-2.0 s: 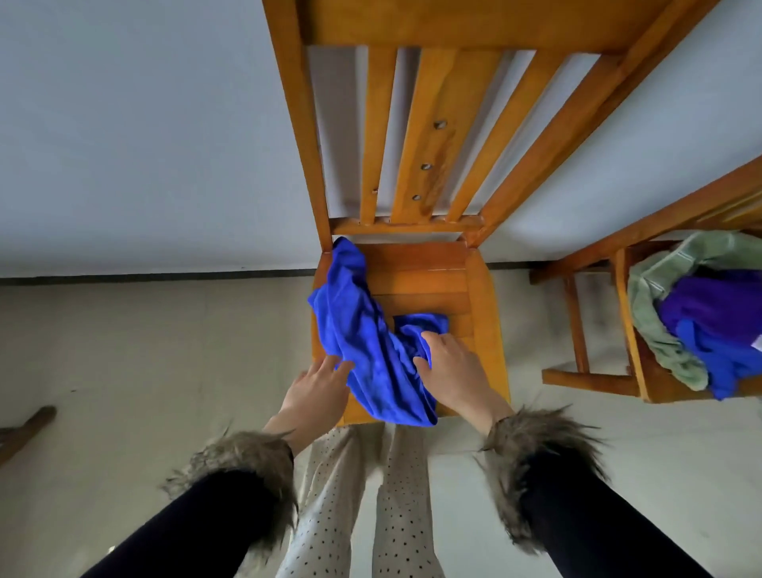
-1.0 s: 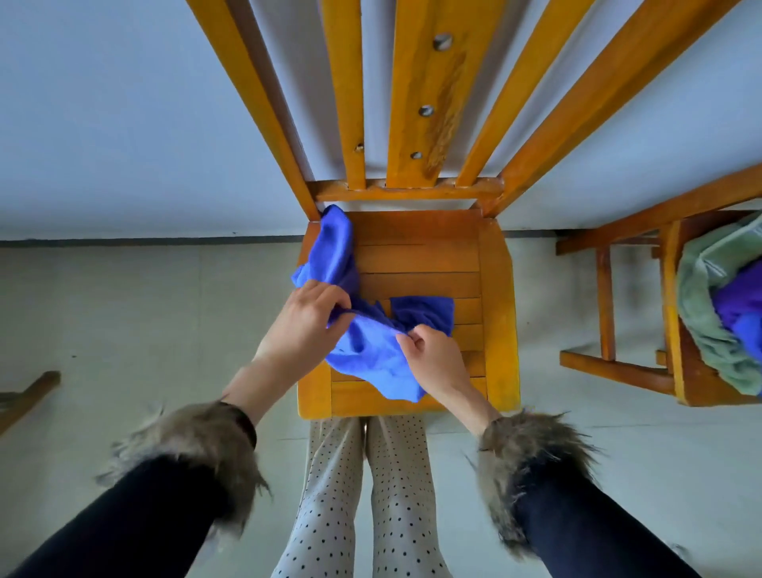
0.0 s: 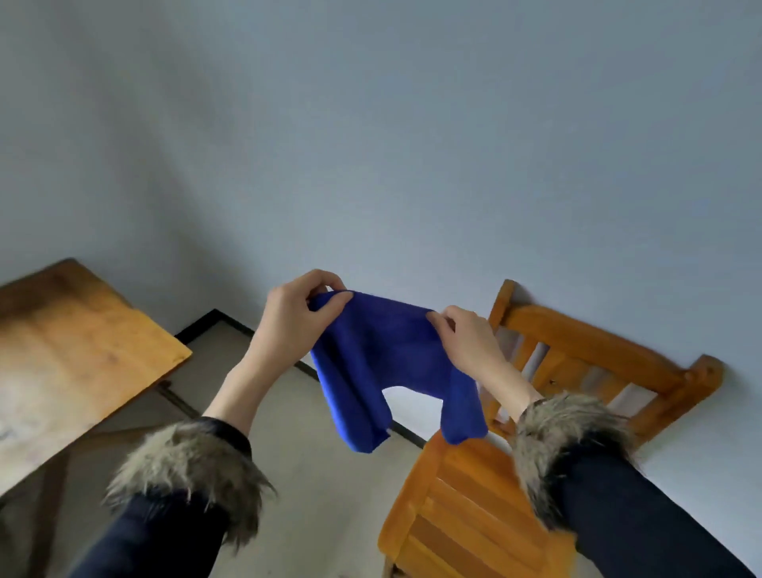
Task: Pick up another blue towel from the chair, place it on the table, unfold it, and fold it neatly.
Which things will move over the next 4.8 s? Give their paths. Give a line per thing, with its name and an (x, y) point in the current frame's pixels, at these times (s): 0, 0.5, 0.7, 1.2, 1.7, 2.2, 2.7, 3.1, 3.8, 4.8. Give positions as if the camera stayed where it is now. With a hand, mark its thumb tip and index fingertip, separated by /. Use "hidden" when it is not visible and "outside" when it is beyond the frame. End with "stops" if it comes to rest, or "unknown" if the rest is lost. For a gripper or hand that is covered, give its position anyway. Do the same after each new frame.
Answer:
blue towel: (393, 352) (53, 467) outside outside outside outside outside outside outside outside
left hand: (348, 294)/(346, 298) outside outside outside outside outside outside outside outside outside
right hand: (431, 310)/(436, 334) (144, 324)/(143, 341) outside/(2, 367) outside outside outside outside outside outside outside

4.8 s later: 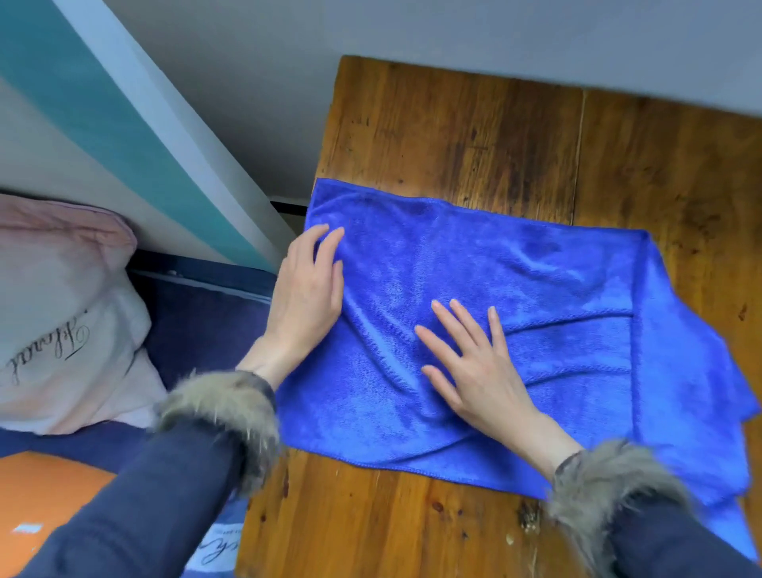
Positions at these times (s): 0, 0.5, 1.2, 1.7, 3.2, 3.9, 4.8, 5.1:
blue towel: (512, 352) (504, 345) (507, 353) (538, 366) (591, 361) (633, 386) (603, 369) (588, 382)
left hand: (335, 261)/(333, 230) (319, 310)/(314, 278) (490, 394)/(489, 346) (612, 452)/(607, 391) (704, 475)/(696, 421) outside/(757, 454) outside (726, 459)/(707, 462)
right hand: (426, 362)/(421, 327) (420, 311)/(423, 268) (637, 396)/(642, 363) (750, 407)/(752, 367) outside outside outside outside

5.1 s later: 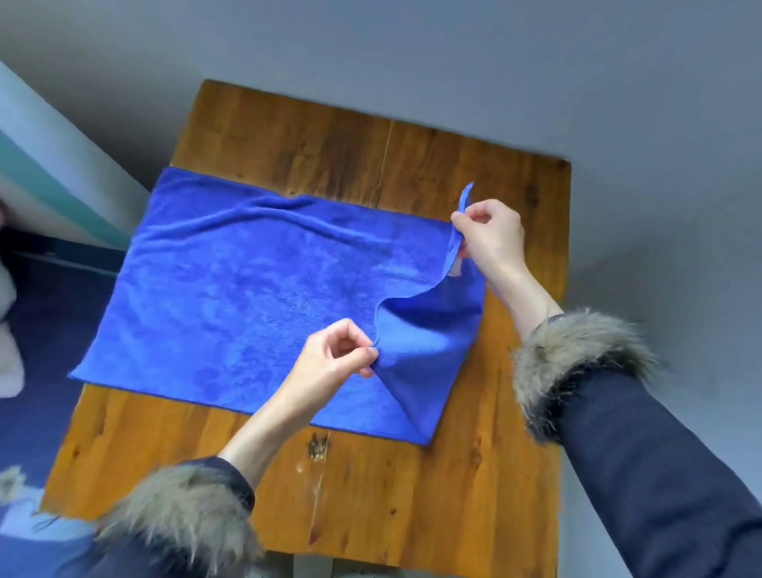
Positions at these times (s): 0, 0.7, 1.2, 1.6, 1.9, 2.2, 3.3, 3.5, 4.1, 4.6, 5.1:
blue towel: (304, 304) (190, 297) (237, 297) (286, 347) (313, 395) (316, 390) (324, 378) (325, 379) (323, 377) (313, 366) (258, 197)
left hand: (380, 352)/(368, 354) (85, 339)/(84, 342) (134, 338)/(143, 335) (196, 298)/(204, 294) (251, 284)/(254, 289) (235, 283)/(239, 286) (220, 256)/(219, 257) (222, 260)/(218, 259) (213, 259)/(214, 260) (186, 240)/(191, 240) outside
right hand: (453, 213)/(457, 218) (174, 185)/(174, 190) (265, 254)/(281, 232) (336, 327)/(369, 345) (403, 349)/(409, 371) (395, 286)/(394, 272) (415, 249)/(418, 253) (416, 253)/(418, 253) (398, 257)/(404, 259) (430, 240)/(429, 244) (559, 126)/(570, 118)

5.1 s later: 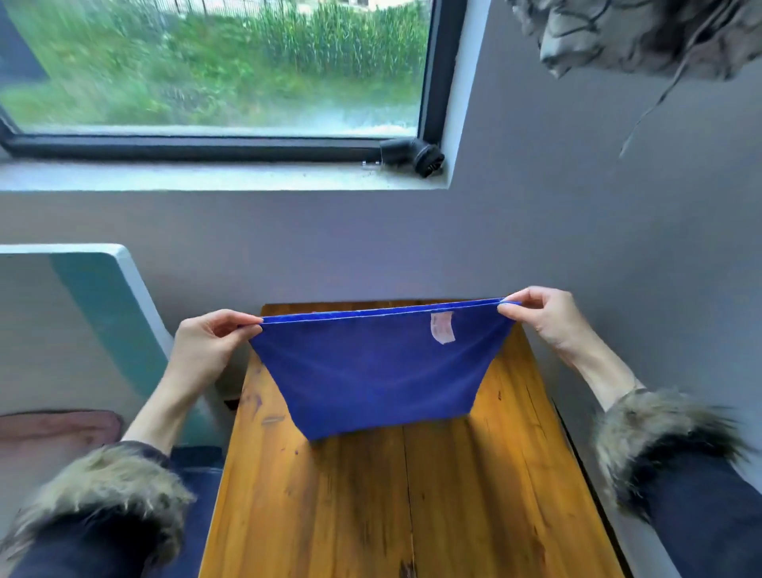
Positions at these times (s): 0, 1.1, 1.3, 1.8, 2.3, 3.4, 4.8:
blue towel: (383, 367) (391, 330) (392, 298) (397, 438) (398, 479) (398, 525) (396, 523)
left hand: (257, 330)/(263, 324) (262, 266)/(271, 264) (263, 265)/(272, 259) (286, 471)/(294, 473) (302, 479)/(308, 482) outside (321, 413)/(319, 405)
right hand: (499, 310)/(502, 309) (508, 249)/(502, 249) (513, 248)/(509, 248) (511, 454)/(509, 452) (501, 466)/(499, 462) outside (433, 432)/(434, 421)

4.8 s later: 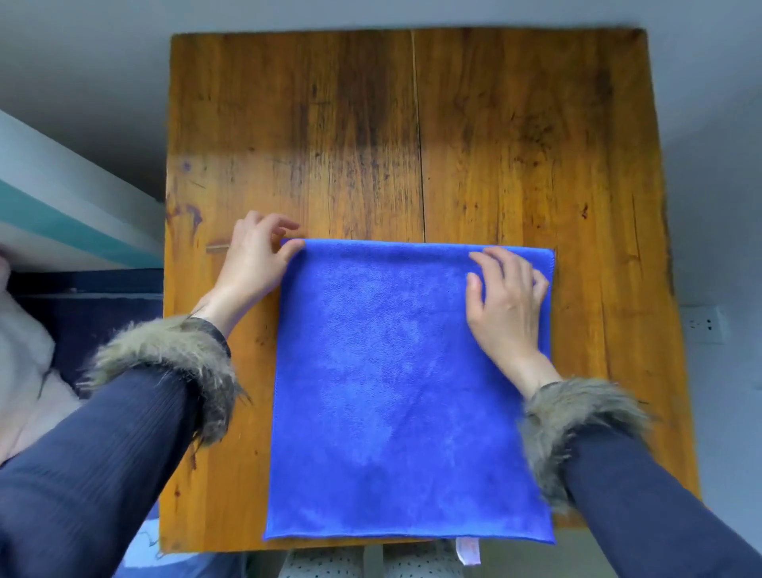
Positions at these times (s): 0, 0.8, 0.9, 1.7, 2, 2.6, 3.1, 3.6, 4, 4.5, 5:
blue towel: (411, 387) (415, 360) (417, 328) (421, 280) (423, 284) (420, 291) (418, 288) (421, 291) (449, 376) (421, 299) (418, 301)
left hand: (299, 240)/(295, 228) (292, 218)/(291, 216) (285, 179)/(283, 180) (274, 323)/(271, 318) (289, 355)/(290, 352) (284, 367)/(287, 363) (304, 347)/(285, 343) (298, 339)/(288, 336) (242, 302)/(229, 306) (290, 227)/(287, 219) (340, 260)/(323, 242)
right hand: (476, 273)/(477, 254) (538, 218)/(539, 221) (554, 179)/(557, 183) (598, 307)/(594, 298) (581, 330)/(577, 325) (565, 353)/(559, 344) (539, 331)/(549, 335) (551, 325)/(556, 337) (660, 313)/(673, 340) (557, 216)/(541, 228) (517, 251)/(523, 237)

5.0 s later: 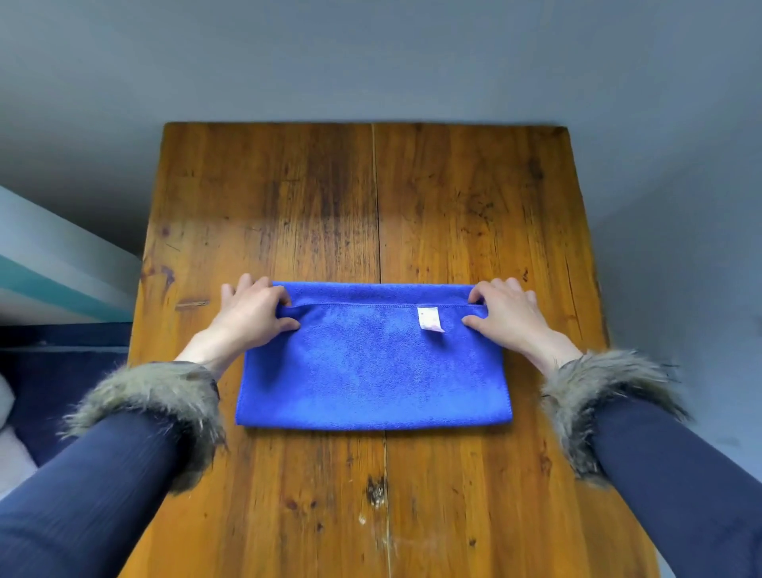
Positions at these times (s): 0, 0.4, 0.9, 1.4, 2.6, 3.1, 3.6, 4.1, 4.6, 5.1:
blue towel: (375, 356) (373, 358) (377, 342) (374, 343) (388, 346) (444, 338) (452, 341) (435, 343) stops
left hand: (301, 318)/(286, 301) (275, 323)/(264, 325) (273, 283)/(260, 251) (292, 326)/(287, 292) (299, 318)/(295, 296) (491, 319)/(480, 296) (456, 339)/(463, 322) (434, 348)/(429, 305) (387, 328)/(366, 317) (394, 344)/(380, 335)
right hand: (464, 311)/(470, 298) (483, 320)/(485, 319) (487, 282)/(500, 268) (448, 322)/(458, 285) (412, 348)/(420, 309) (520, 373)/(503, 359) (519, 318)/(511, 309) (456, 330)/(460, 296) (497, 324)/(507, 324) (476, 333)/(478, 333)

